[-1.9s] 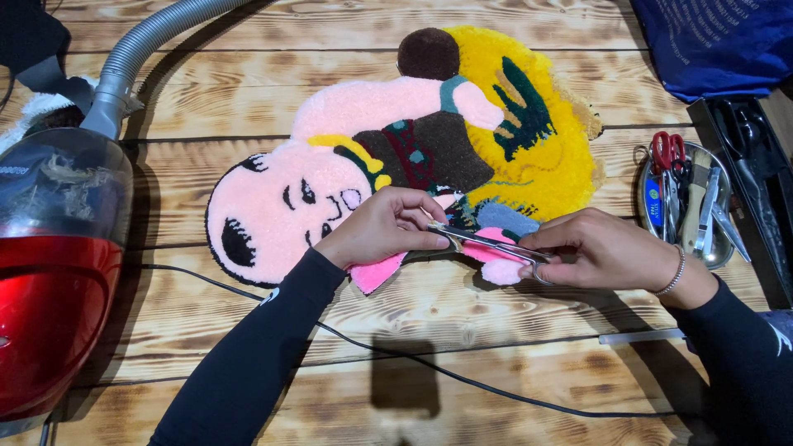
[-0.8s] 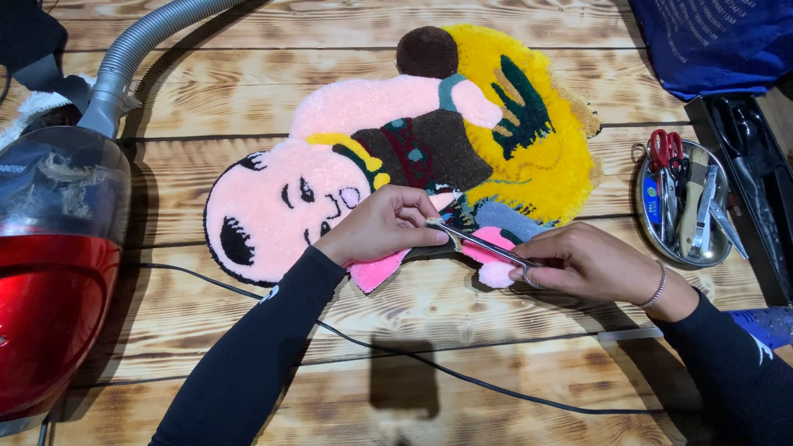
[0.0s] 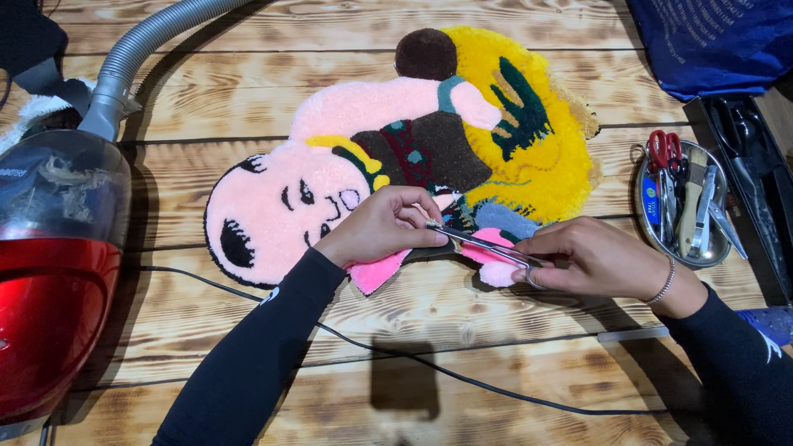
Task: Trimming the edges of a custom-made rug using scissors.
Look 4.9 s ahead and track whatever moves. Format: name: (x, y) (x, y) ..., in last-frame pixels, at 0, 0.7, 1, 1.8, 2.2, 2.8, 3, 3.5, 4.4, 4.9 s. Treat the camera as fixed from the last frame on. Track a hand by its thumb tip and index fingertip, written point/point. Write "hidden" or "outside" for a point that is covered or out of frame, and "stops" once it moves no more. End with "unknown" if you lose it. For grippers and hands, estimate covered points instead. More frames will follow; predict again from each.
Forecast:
left hand: (443, 244)/(438, 231) (443, 246)/(429, 238) (443, 246)/(429, 238) (443, 248)/(428, 239) (443, 248)/(429, 240) (442, 251)/(431, 242) (442, 251)/(432, 242) (443, 251)/(431, 242) (445, 257)/(434, 247) (445, 260)/(434, 248)
right hand: (528, 282)/(513, 253) (526, 272)/(510, 246) (528, 268)/(509, 247) (529, 271)/(509, 248) (530, 269)/(513, 242) (536, 263)/(510, 241) (533, 270)/(511, 248) (536, 267)/(512, 245) stops

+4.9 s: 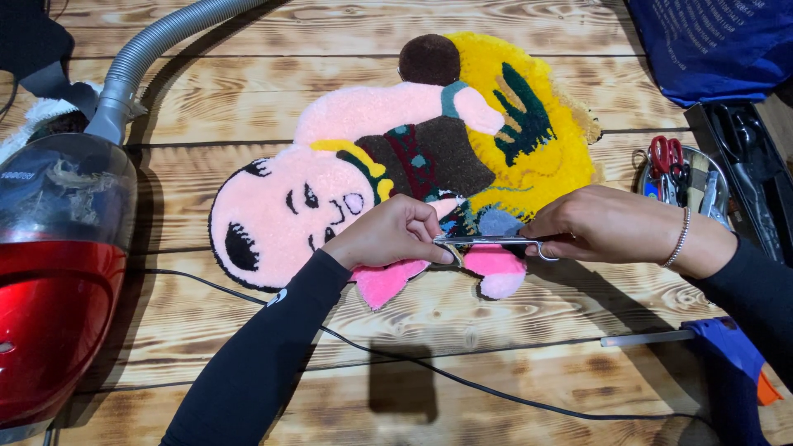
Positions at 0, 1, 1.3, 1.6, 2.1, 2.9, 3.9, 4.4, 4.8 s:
silver scissors: (497, 242) (497, 216) (472, 193) (487, 173) (477, 197) (482, 179) (502, 183) stops
left hand: (447, 262)/(436, 250) (447, 261)/(445, 239) (448, 261)/(440, 233) (449, 263)/(439, 236) (449, 264)/(437, 238) (450, 266)/(434, 238) (442, 275)/(442, 263) (451, 247)/(460, 223) (441, 320)/(454, 306)
right hand: (537, 263)/(520, 245) (533, 263)/(535, 248) (459, 248)/(466, 237) (458, 223)/(467, 216) (451, 244)/(459, 231) (457, 231)/(466, 222) (460, 226)/(464, 224) (466, 220)/(458, 217) (472, 223)/(461, 220)

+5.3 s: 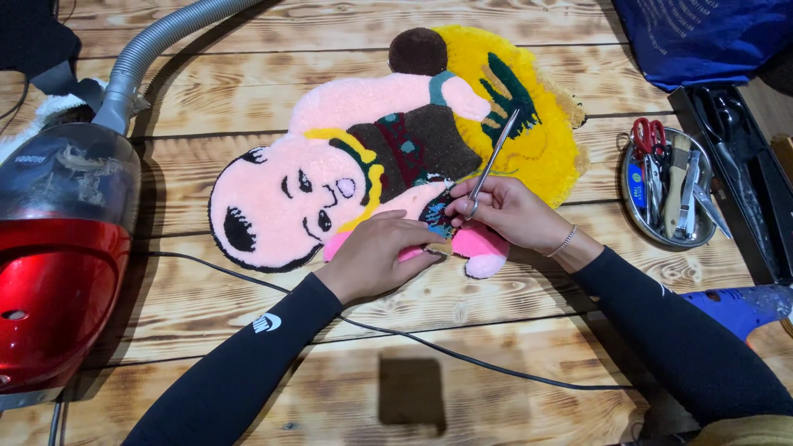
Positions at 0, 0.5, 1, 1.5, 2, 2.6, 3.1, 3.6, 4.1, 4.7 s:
silver scissors: (489, 162) (505, 191) (432, 207) (441, 226) (454, 236) (510, 202) (529, 319) (524, 318) (528, 315) (533, 318)
left hand: (437, 262)/(443, 245) (439, 250)/(436, 243) (446, 251)/(444, 236) (433, 286)/(425, 284) (433, 255)/(442, 255) (473, 255)/(471, 240) (471, 249)/(472, 237) stops
right hand: (463, 203)/(452, 199) (513, 245)/(512, 236) (459, 248)/(440, 238) (460, 273)/(446, 256) (468, 279)/(453, 254) (489, 252)/(487, 251) (523, 375)/(532, 377) (523, 372)/(535, 383) (525, 368)/(580, 379) (533, 359)/(550, 380)

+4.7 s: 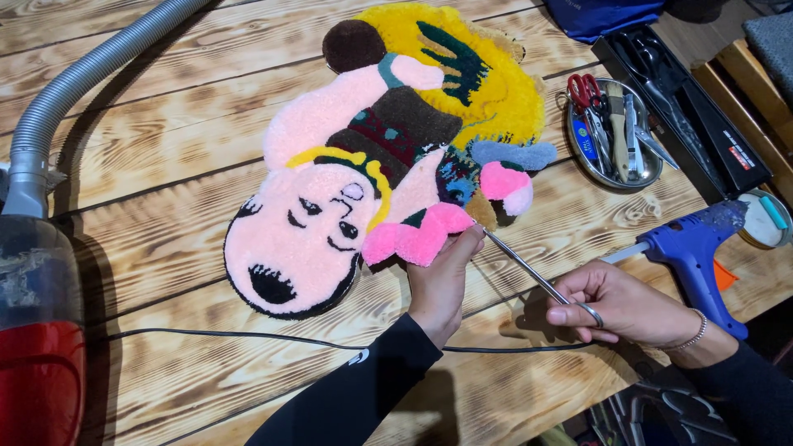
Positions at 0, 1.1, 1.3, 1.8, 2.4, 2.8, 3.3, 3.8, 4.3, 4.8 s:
silver scissors: (540, 280) (529, 284) (529, 283) (529, 285) (531, 289) (526, 285) (524, 285) stops
right hand: (552, 316)/(570, 330) (529, 326)/(574, 336) (529, 326)/(568, 337) (523, 324)/(566, 335) (524, 330)/(563, 343) (518, 324)/(554, 340) (514, 320)/(552, 337) (514, 317)/(549, 339) (511, 321)/(532, 342) (510, 316)/(507, 333)

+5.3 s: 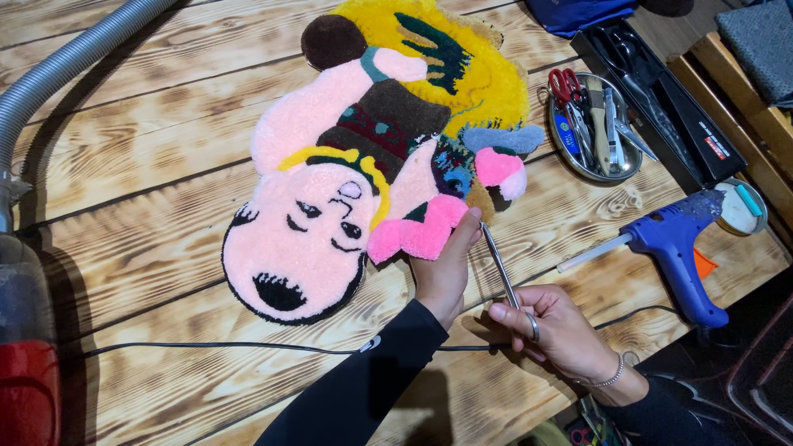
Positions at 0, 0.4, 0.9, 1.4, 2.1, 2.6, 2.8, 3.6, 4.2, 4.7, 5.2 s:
silver scissors: (506, 278) (505, 281) (512, 275) (511, 277) (519, 272) (517, 274) (519, 274) (531, 236) (531, 226) (526, 218) (521, 211)
tufted cartoon child rug: (374, 144) (374, 146) (375, 145) (372, 145) (372, 144) (371, 144) (371, 144) (363, 146) stops
left hand: (472, 214)/(466, 209) (472, 214)/(466, 210) (475, 221)/(471, 213) (473, 218)/(470, 213) (473, 218)/(468, 212) (474, 215)/(470, 215) (474, 216)/(471, 214) (459, 202)/(455, 203) stops
right hand: (498, 307)/(500, 329) (493, 312)/(510, 334) (501, 310)/(509, 326) (502, 309)/(514, 327) (522, 299)/(527, 317) (512, 310)/(520, 326) (514, 311)/(529, 327) (552, 276)/(580, 247) (552, 267)/(591, 243) (561, 250)/(574, 221) (562, 232)/(574, 211)

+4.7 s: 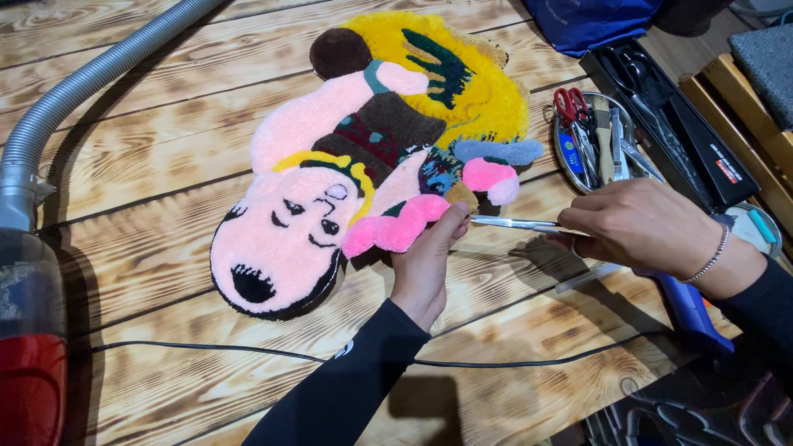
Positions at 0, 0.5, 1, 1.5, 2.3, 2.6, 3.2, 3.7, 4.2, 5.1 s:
silver scissors: (527, 225) (522, 218) (522, 213) (522, 218) (519, 224) (535, 241) (538, 231) stops
right hand: (560, 258)/(574, 229) (562, 241)/(574, 220) (574, 223)/(576, 212) (573, 229)/(576, 219) (561, 237)/(575, 225) (560, 280)/(584, 260) (559, 273)/(599, 247) (555, 271)/(595, 239) (558, 276)/(598, 254) (559, 279)/(600, 250)

